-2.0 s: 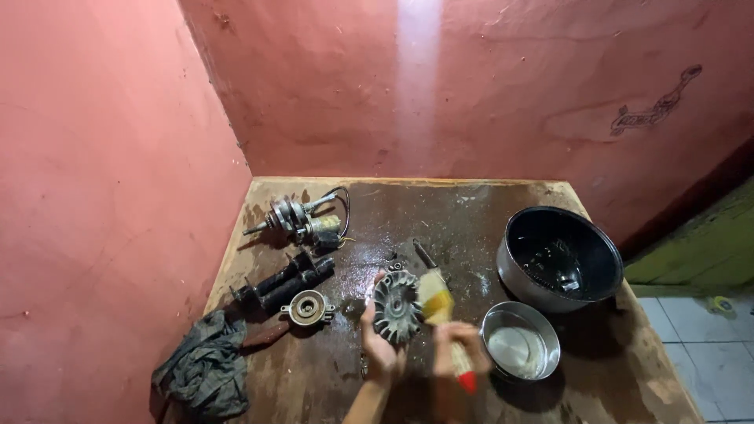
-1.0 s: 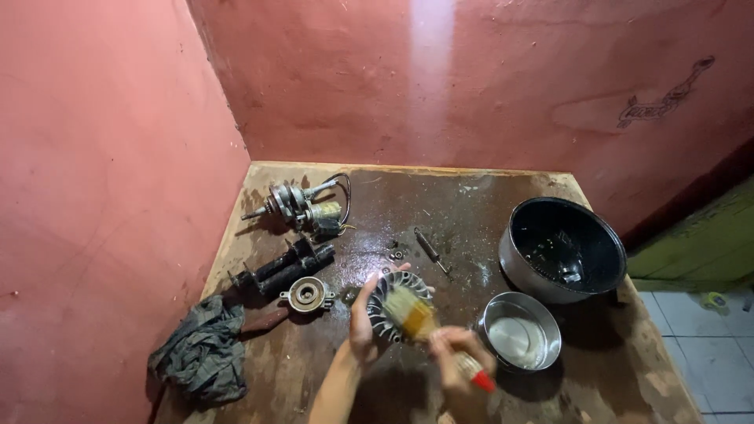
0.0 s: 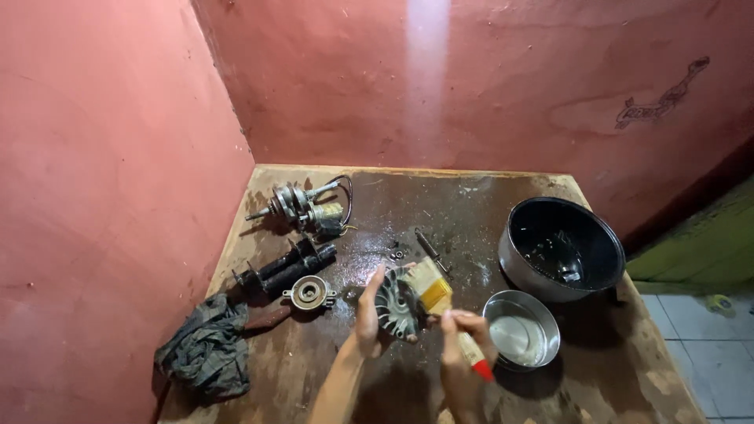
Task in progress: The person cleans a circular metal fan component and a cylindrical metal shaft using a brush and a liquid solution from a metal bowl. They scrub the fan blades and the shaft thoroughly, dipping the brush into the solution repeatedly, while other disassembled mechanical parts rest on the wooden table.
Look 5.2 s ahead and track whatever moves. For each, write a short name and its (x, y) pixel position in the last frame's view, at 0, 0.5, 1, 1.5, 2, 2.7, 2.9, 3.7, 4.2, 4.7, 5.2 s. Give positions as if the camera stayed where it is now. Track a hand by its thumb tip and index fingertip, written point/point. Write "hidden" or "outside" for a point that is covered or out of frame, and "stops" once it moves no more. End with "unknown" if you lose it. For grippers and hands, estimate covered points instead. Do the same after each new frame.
round finned metal fan disc: (399, 304) (400, 303) (402, 300) (403, 297) (396, 298) (402, 309) (397, 309) (397, 303) (398, 292) (388, 284) (383, 290)
paintbrush with red-tipped handle: (449, 316) (443, 321) (431, 339) (438, 323) (439, 317) (436, 317) (443, 314) (428, 342) (421, 337) (452, 322) (450, 335)
left hand: (379, 264)/(419, 265) (377, 261)/(421, 267) (376, 261)/(422, 267) (381, 257)/(425, 272) (380, 260)/(424, 281) (391, 267)/(428, 292) (384, 262)/(431, 282) (373, 262)/(420, 273) (377, 258)/(416, 257) (363, 277)/(380, 244) (348, 285)/(370, 249)
right hand: (448, 317)/(449, 320) (444, 325)/(449, 325) (435, 336)/(437, 338) (436, 331)/(438, 336) (437, 322)/(443, 328) (436, 323)/(437, 324) (446, 319)/(449, 319) (426, 347)/(429, 349) (421, 343)/(422, 345) (453, 320)/(451, 323) (453, 337)/(455, 338)

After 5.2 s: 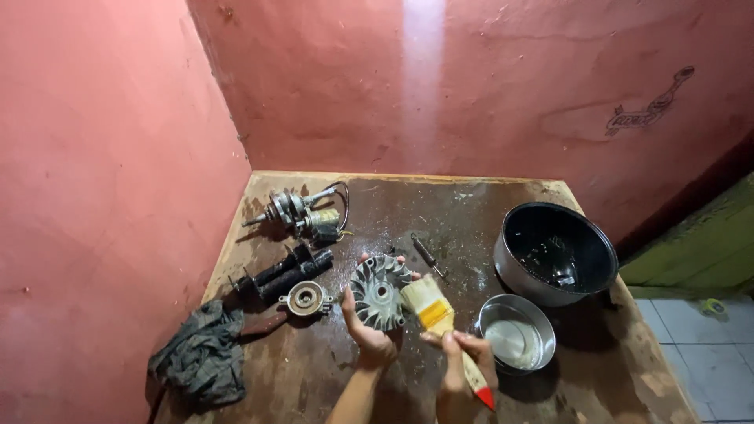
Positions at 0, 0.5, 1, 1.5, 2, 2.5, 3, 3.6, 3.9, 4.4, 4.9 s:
round finned metal fan disc: (381, 292) (370, 292) (399, 295) (395, 306) (384, 309) (390, 305) (391, 302) (391, 301) (396, 304) (392, 300) (393, 288)
paintbrush with red-tipped handle: (448, 337) (436, 354) (458, 349) (422, 353) (423, 340) (438, 325) (419, 329) (438, 320) (451, 313) (436, 327) (417, 337)
left hand: (346, 288)/(368, 253) (361, 290)/(374, 263) (399, 297)/(371, 285) (396, 314)/(377, 284) (387, 312)/(376, 297) (394, 309)/(379, 289) (387, 308)/(367, 288) (396, 304)/(381, 277) (401, 306)/(383, 278) (395, 306)/(377, 275) (367, 280)/(406, 277)
right hand: (451, 339)/(453, 340) (444, 357)/(449, 356) (457, 354)/(466, 354) (422, 358)/(427, 360) (424, 341)/(425, 343) (441, 324)/(442, 324) (420, 337)/(420, 333) (440, 322)/(447, 325) (452, 312)/(457, 318) (436, 329)/(439, 334) (416, 341)/(419, 344)

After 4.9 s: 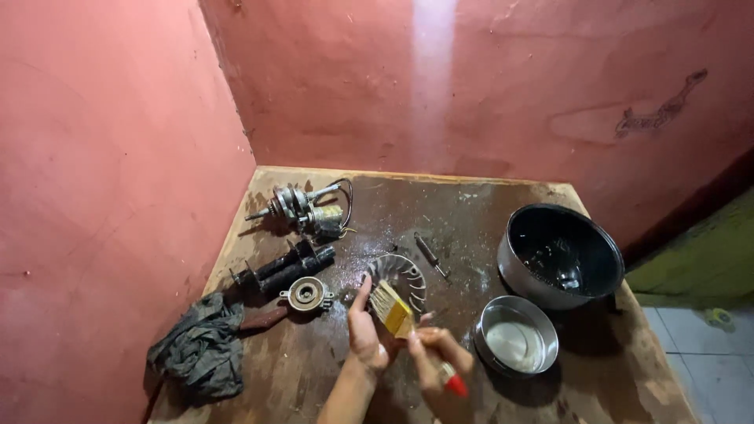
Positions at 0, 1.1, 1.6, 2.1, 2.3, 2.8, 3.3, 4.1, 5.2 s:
paintbrush with red-tipped handle: (416, 337) (426, 333) (450, 324) (447, 330) (430, 327) (435, 324) (431, 320) (424, 348) (550, 348)
left hand: (367, 278)/(407, 276) (376, 291)/(403, 290) (364, 280)/(375, 276) (396, 281)/(388, 259) (357, 274)/(403, 267) (365, 276)/(392, 257) (360, 279)/(403, 267) (360, 275)/(387, 257) (366, 282)/(393, 273)
right hand: (415, 341)/(418, 344) (430, 332)/(434, 339) (450, 325)/(457, 332) (452, 330)/(457, 335) (431, 327)/(437, 332) (440, 322)/(443, 329) (432, 319)/(437, 325) (427, 352)/(432, 355) (548, 345)/(555, 344)

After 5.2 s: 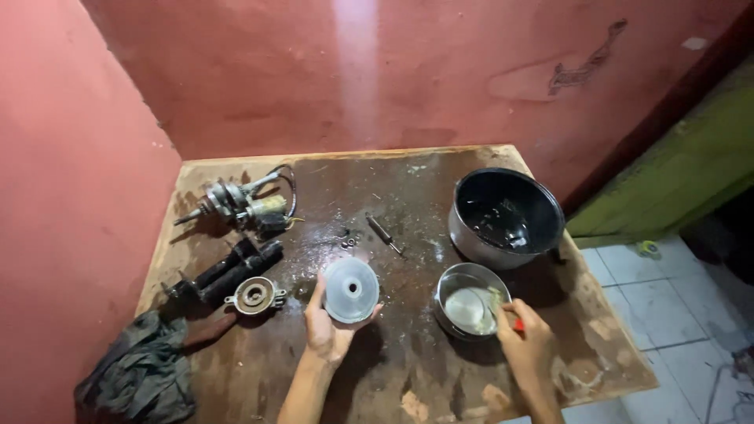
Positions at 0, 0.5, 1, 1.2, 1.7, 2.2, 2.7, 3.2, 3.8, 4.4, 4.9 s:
round finned metal fan disc: (351, 290) (354, 289) (359, 289) (357, 293) (358, 290) (355, 288) (347, 282) (338, 281) (348, 284) (355, 288) (359, 297)
paintbrush with red-tipped handle: (503, 312) (471, 293) (372, 328) (393, 299) (367, 321) (370, 324) (408, 310) (415, 319) (384, 308) (390, 308) (403, 299)
left hand: (316, 276)/(345, 262) (310, 278)/(350, 263) (328, 276)/(351, 261) (324, 279)/(354, 266) (317, 277)/(352, 260) (315, 272)/(351, 259) (316, 273)/(345, 261) (312, 272)/(329, 260) (308, 268)/(359, 251) (329, 270)/(356, 251) (333, 273)/(361, 256)
right hand: (501, 310)/(507, 308) (467, 287)/(468, 288) (377, 335)/(378, 329) (378, 316)/(379, 306) (369, 322)/(367, 314) (376, 322)/(377, 319) (398, 324)/(401, 327) (409, 327)/(416, 322) (381, 322)/(383, 320) (387, 314)/(387, 315) (390, 305)/(392, 308)

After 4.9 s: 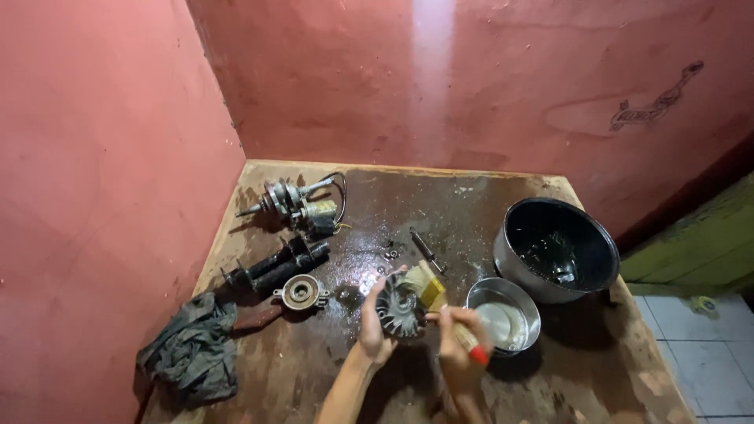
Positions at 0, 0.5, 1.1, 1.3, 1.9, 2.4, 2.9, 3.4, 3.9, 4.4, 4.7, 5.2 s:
round finned metal fan disc: (402, 305) (397, 299) (402, 293) (406, 300) (400, 301) (406, 298) (401, 299) (400, 303) (390, 291) stops
paintbrush with red-tipped handle: (447, 312) (415, 338) (433, 339) (438, 338) (507, 306) (519, 305) (443, 309) (430, 322) (418, 344) (426, 326) (427, 341) (448, 315)
left hand: (380, 277)/(407, 266) (372, 275)/(402, 260) (376, 273)/(404, 261) (381, 276)/(408, 265) (377, 277)/(410, 278) (380, 274)/(411, 267) (372, 274)/(398, 263) (374, 276)/(402, 264) (358, 273)/(391, 259) stops
right hand: (433, 316)/(435, 320) (419, 336)/(419, 339) (436, 336)/(435, 341) (449, 337)/(450, 339) (499, 301)/(505, 299) (524, 303)/(523, 305) (432, 321)/(431, 316) (426, 322)/(425, 319) (426, 342)/(423, 341) (430, 332)/(431, 328) (432, 344)/(431, 343) (437, 321)/(435, 321)

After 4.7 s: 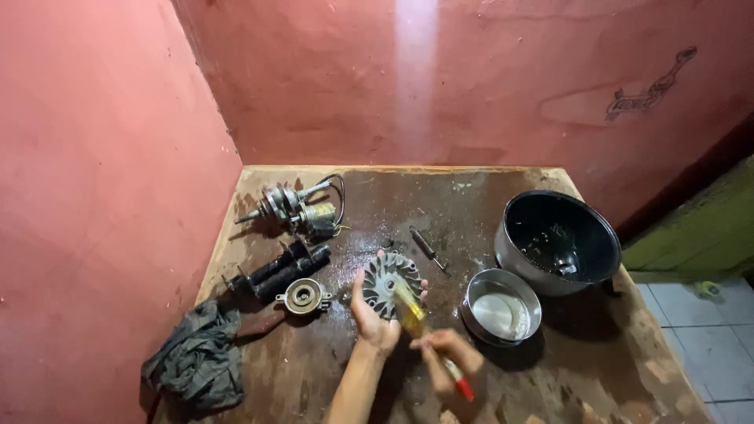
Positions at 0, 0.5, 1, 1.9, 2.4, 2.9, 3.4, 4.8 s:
paintbrush with red-tipped handle: (428, 337) (447, 310) (411, 335) (426, 324) (457, 321) (428, 301) (432, 292) (407, 333)
left hand: (358, 270)/(386, 249) (355, 272)/(384, 252) (359, 271)/(404, 267) (364, 270)/(387, 263) (380, 277)/(380, 266) (363, 271)/(396, 266) (359, 273)/(394, 269) (361, 271)/(390, 267)
right hand: (432, 339)/(432, 338) (436, 317)/(435, 317) (412, 339)/(414, 339) (432, 325)/(438, 326) (461, 320)/(468, 320) (423, 310)/(421, 308) (419, 296)/(421, 297) (411, 327)/(411, 324)

